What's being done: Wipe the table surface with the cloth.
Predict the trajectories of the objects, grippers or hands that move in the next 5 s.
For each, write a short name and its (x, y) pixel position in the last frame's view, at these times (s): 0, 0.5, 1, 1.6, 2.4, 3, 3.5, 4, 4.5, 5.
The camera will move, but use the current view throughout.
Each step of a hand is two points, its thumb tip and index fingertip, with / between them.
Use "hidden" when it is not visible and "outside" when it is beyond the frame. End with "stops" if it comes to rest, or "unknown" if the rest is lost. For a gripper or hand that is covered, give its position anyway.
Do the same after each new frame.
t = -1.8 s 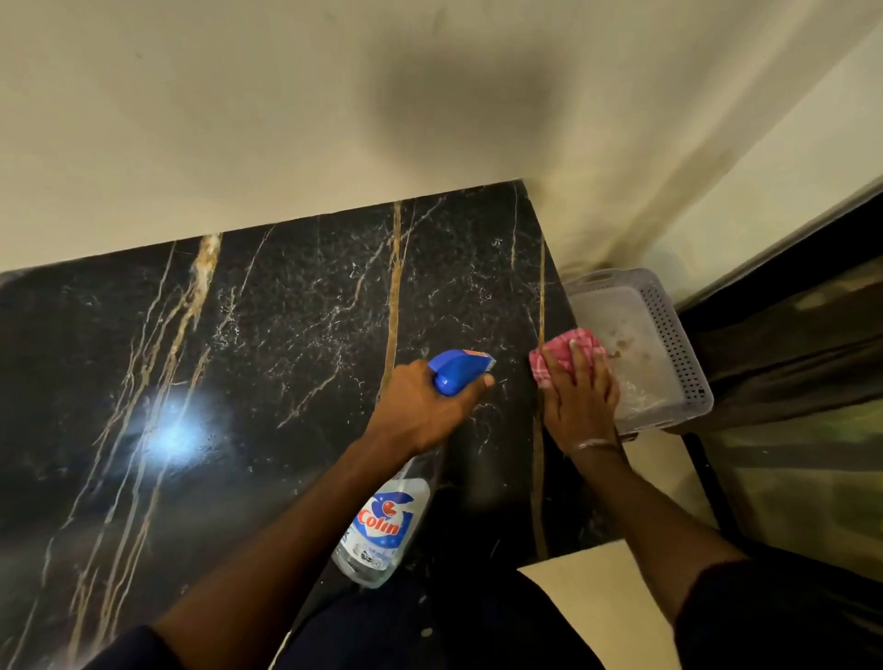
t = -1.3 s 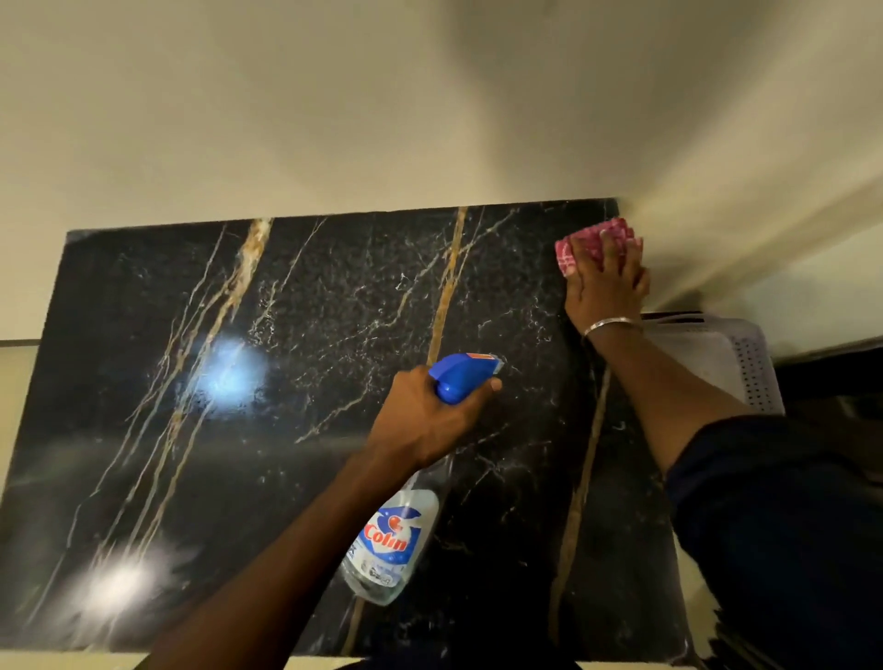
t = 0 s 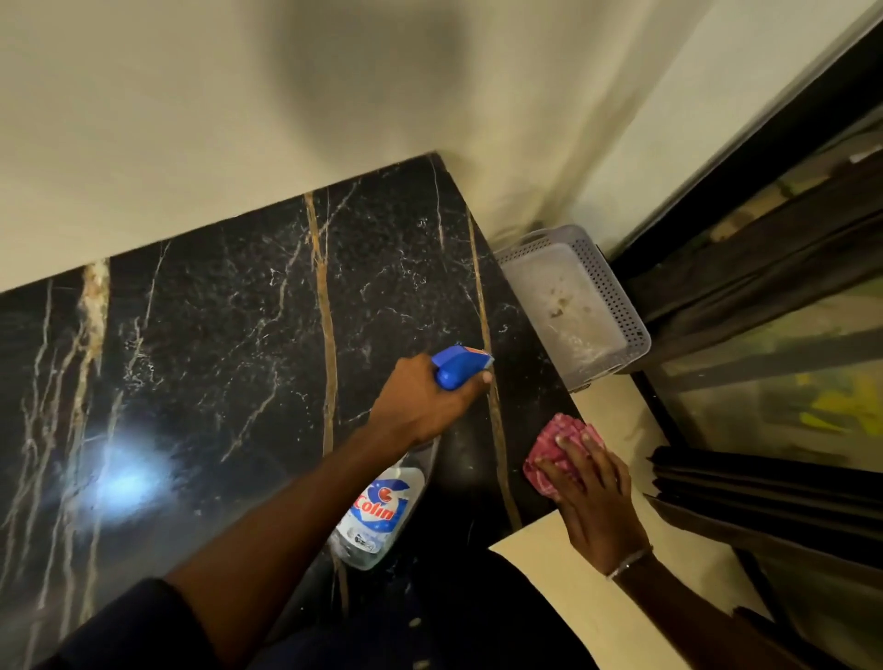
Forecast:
Colin spray bottle with blue nozzle: (402, 466) (353, 474) (372, 373) (297, 315) outside outside outside (255, 361) (100, 469) outside
pink checkered cloth: (564, 456) (530, 462) (457, 272) (400, 182) (86, 285) outside (127, 277) (442, 213) (303, 261) outside
left hand: (484, 373)/(467, 381) (423, 369)/(410, 381) (433, 275)/(416, 287) (335, 225)/(327, 230) outside outside (6, 307)/(4, 312) (292, 258)/(287, 261) (136, 343)/(132, 358) outside
right hand: (563, 503)/(549, 455) (520, 498)/(510, 461) (449, 310)/(438, 285) (388, 208)/(385, 183) (64, 319)/(56, 276) outside (111, 317)/(103, 287) (429, 240)/(432, 210) (277, 289)/(278, 254) outside

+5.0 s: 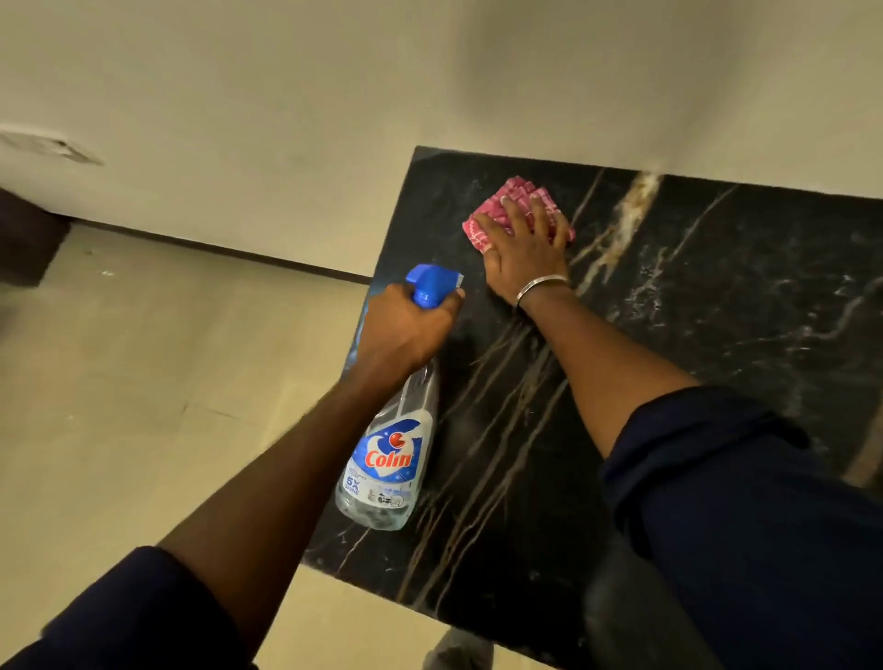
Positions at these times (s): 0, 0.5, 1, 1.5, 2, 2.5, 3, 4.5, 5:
Colin spray bottle with blue nozzle: (402, 406) (352, 458) (284, 608) outside (379, 647) (459, 602) (581, 600) (468, 418) (489, 393)
pink checkered cloth: (516, 215) (429, 220) (350, 416) (363, 521) (528, 609) (653, 649) outside (501, 359) outside
left hand: (459, 289)/(443, 302) (385, 333)/(364, 345) (305, 455)/(294, 483) (318, 513)/(309, 522) (454, 513)/(432, 513) (557, 493)/(523, 475) (731, 521)/(665, 483) (533, 290)/(507, 306) (563, 268)/(531, 282)
right hand: (492, 253)/(484, 218) (415, 257)/(403, 227) (330, 487)/(322, 443) (334, 601)/(308, 549) outside/(487, 616) outside/(611, 624) outside (463, 406)/(456, 356) outside

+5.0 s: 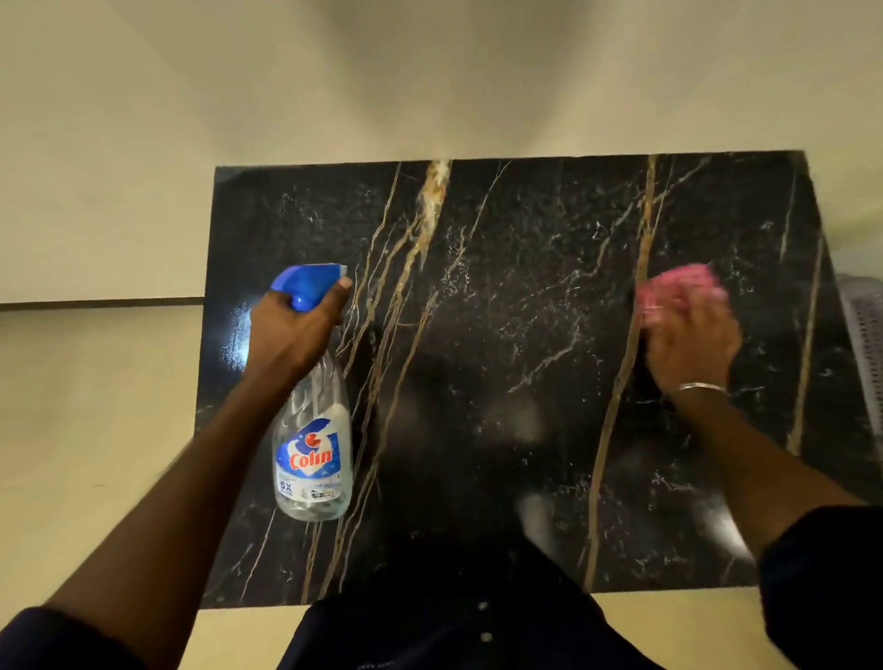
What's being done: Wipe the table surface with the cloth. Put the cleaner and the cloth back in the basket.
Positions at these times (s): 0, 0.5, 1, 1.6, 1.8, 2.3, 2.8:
Colin spray bottle with blue nozzle: (312, 403) (340, 438) (325, 468) (559, 322) (829, 282) outside outside
pink checkered cloth: (679, 296) (571, 380) (485, 325) (740, 214) outside outside (872, 349)
left hand: (342, 280)/(329, 294) (377, 310)/(364, 316) (362, 325)/(354, 329) (670, 213)/(649, 189) outside outside outside
right hand: (658, 326)/(663, 294) (559, 417)/(557, 382) (522, 290)/(484, 295) (752, 217)/(767, 166) outside outside (876, 359)/(862, 339)

